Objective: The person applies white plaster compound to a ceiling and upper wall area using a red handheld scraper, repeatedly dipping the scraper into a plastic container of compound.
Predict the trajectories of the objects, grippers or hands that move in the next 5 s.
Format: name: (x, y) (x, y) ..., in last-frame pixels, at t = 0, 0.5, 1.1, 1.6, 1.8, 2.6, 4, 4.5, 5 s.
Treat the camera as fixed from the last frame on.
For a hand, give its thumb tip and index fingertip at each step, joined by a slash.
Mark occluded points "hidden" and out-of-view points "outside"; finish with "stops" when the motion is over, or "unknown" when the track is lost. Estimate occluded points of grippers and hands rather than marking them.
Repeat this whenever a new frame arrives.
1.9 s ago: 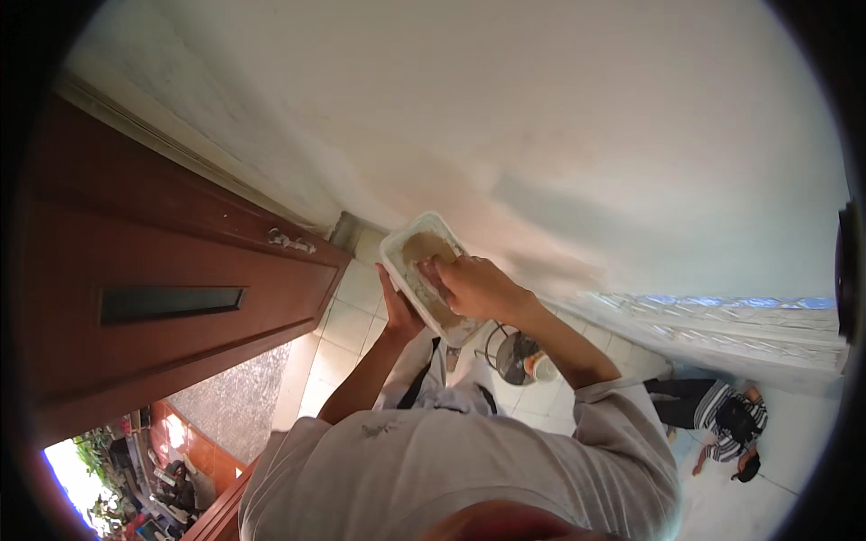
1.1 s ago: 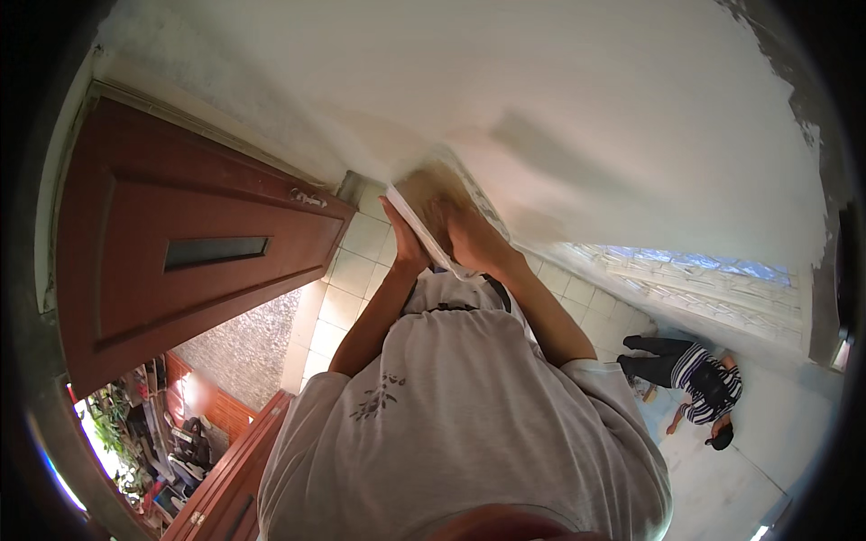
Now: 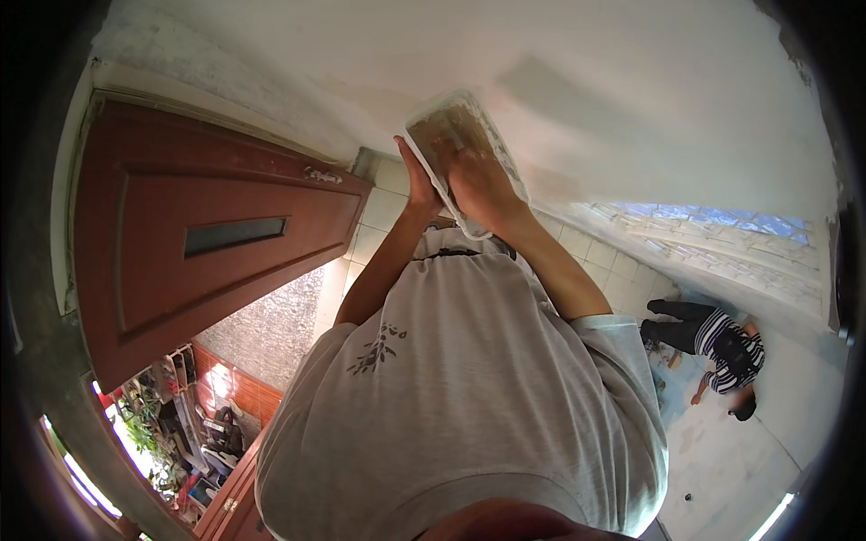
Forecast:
white plastic tub of plaster: (457, 160) (441, 164) (450, 161) (476, 159) (491, 160) (516, 168) (524, 151) (518, 153) (507, 153)
red plastic scraper: (449, 149) (450, 156) (473, 165) (528, 159) (546, 161) hidden hidden hidden outside
left hand: (394, 143)/(439, 125) (383, 150)/(418, 121) (386, 138)/(439, 120) (420, 127)/(473, 125) (437, 127)/(486, 133) (473, 130)/(517, 150) (481, 123)/(524, 139) (473, 124)/(516, 136) (461, 128)/(501, 139)
right hand: (455, 176)/(446, 147) (465, 172)/(455, 139) (490, 170)/(498, 157) (549, 161)/(547, 146) (568, 173)/(569, 151) unknown

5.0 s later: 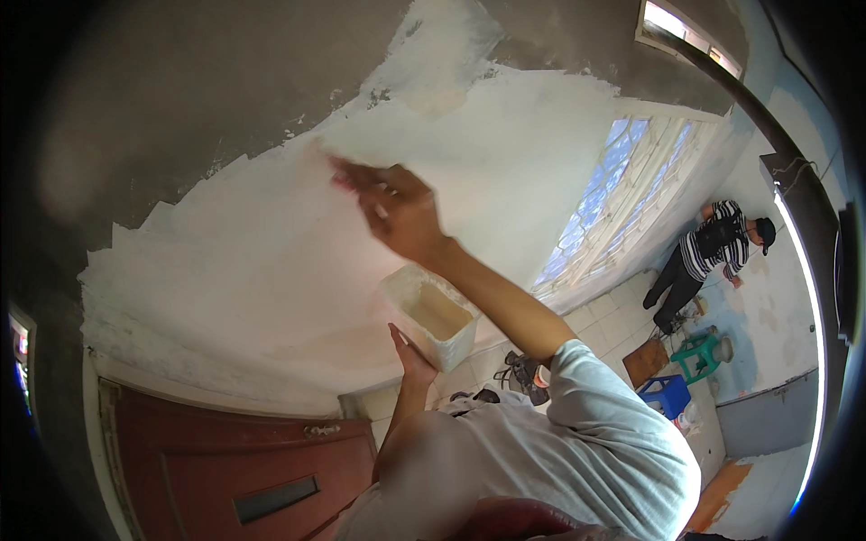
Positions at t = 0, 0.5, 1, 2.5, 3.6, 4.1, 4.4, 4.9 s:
red plastic scraper: (341, 169) (342, 116) (424, 49) (320, 177) (448, 80) (521, 63) (409, 192) (374, 188)
right hand: (365, 193)/(349, 172) (359, 148)/(337, 123) (431, 79)/(422, 45) (328, 196)/(314, 178) (448, 109)/(455, 82) (526, 95)/(526, 69) (442, 207)/(421, 184) (395, 210)/(377, 188)

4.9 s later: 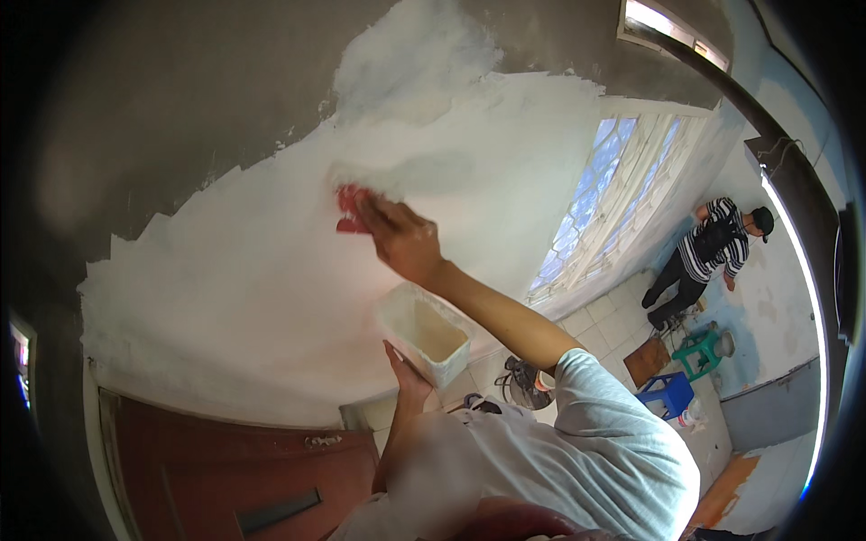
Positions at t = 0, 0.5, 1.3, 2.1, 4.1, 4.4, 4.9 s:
white plastic tub of plaster: (425, 334) (404, 343) (418, 337) (439, 327) (409, 335) (407, 336) (396, 367)
red plastic scraper: (360, 200) (386, 72) (515, 108) (467, 82) (339, 214) (398, 245) (407, 349)
left hand: (385, 341)/(415, 326) (367, 357)/(390, 334) (374, 344)/(401, 326) (395, 329)/(426, 318) (366, 347)/(394, 329) (355, 349)/(383, 327) (341, 369)/(369, 346)
right hand: (381, 222)/(362, 200) (406, 97)/(398, 69) (536, 101)/(536, 90) (485, 118)/(470, 89) (365, 223)/(348, 207) (407, 240)/(406, 224) (445, 346)/(434, 349)

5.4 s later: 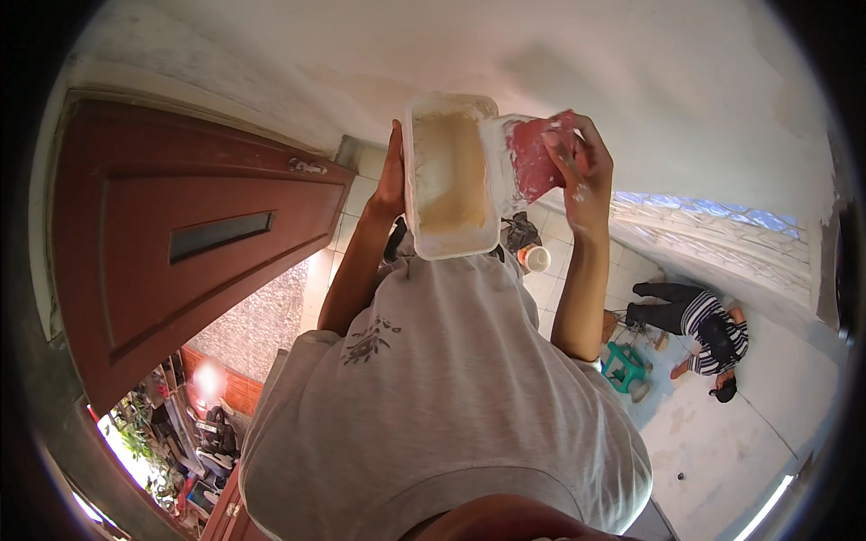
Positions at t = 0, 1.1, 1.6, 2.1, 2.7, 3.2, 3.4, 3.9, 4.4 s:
white plastic tub of plaster: (452, 176) (454, 193) (453, 197) (444, 198) (433, 209) (431, 204) (428, 209) (409, 177) hidden
red plastic scraper: (532, 158) (514, 132) (505, 139) (485, 147) (454, 110) (461, 78) (487, 66) (457, 152) (512, 147)
left hand: (395, 137)/(449, 118) (392, 140)/(457, 119) (386, 156)/(447, 127) (376, 151)/(438, 130) (368, 170)/(428, 143) (366, 162)/(424, 144) (365, 166)/(419, 148) (349, 148)/(403, 130) unknown
right hand: (553, 130)/(559, 122) (521, 96)/(531, 95) (512, 102)/(520, 100) (498, 107)/(504, 106) (469, 74)/(481, 81) (481, 49)/(490, 59) (510, 53)/(518, 57) (504, 171)/(486, 150) (536, 154)/(545, 107)

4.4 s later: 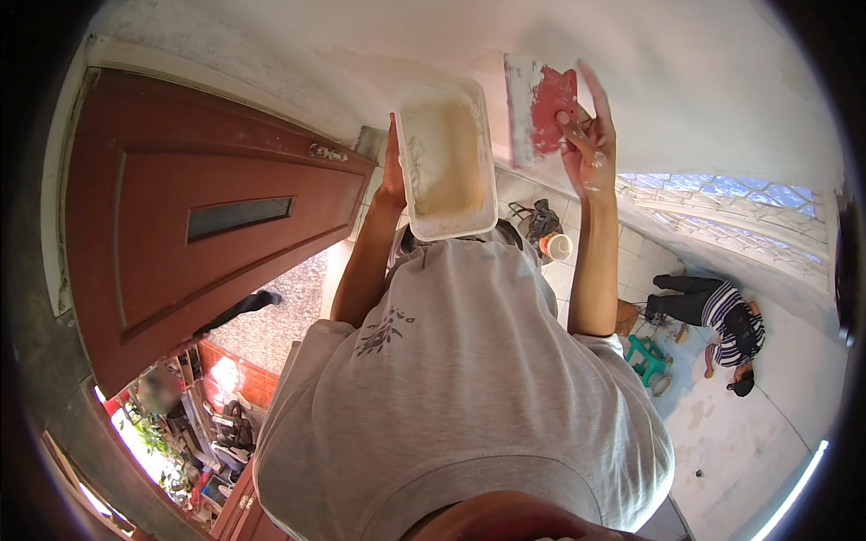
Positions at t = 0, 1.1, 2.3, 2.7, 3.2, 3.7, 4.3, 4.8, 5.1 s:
white plastic tub of plaster: hidden (464, 175) (453, 151) (467, 152) (476, 148) (479, 145) (430, 146) (459, 141) (479, 146)
red plastic scraper: (544, 111) (524, 111) (543, 39) (507, 88) (504, 89) (502, 93) (541, 74) hidden (740, 16)
right hand: (568, 116)/(572, 73) (516, 74)/(531, 61) (581, 53)/(584, 48) (532, 95)/(532, 91) (532, 99)/(529, 100) (533, 104)/(537, 111) (572, 93)/(572, 76) unknown

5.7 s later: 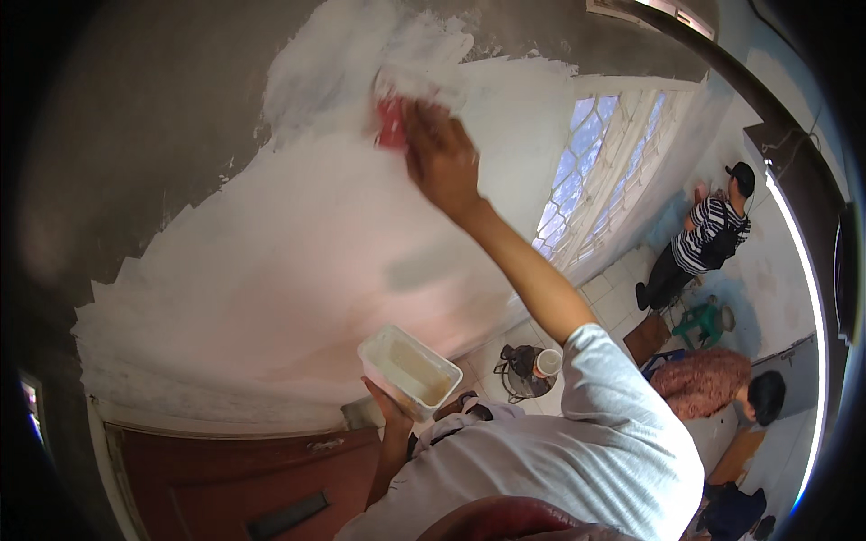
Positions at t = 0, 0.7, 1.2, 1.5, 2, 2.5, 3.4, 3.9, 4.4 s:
white plastic tub of plaster: (409, 372) (422, 347) (424, 341) (425, 337) (424, 341) (425, 334) (430, 332) (419, 331) (416, 326)
red plastic scraper: (403, 111) (449, 124) (487, 45) (382, 203) (432, 81) (517, 31) (436, 129) (533, 26) (484, 124)
left hand: (364, 381)/(384, 359) (374, 352)/(397, 332) unknown
right hand: (417, 144)/(406, 106) (477, 155)/(448, 120) (491, 75)/(489, 40) (402, 218)/(385, 193) (446, 109)/(442, 77) (523, 71)/(503, 34) (451, 158)/(436, 129) (530, 60)/(521, 28) (501, 146)/(481, 115)

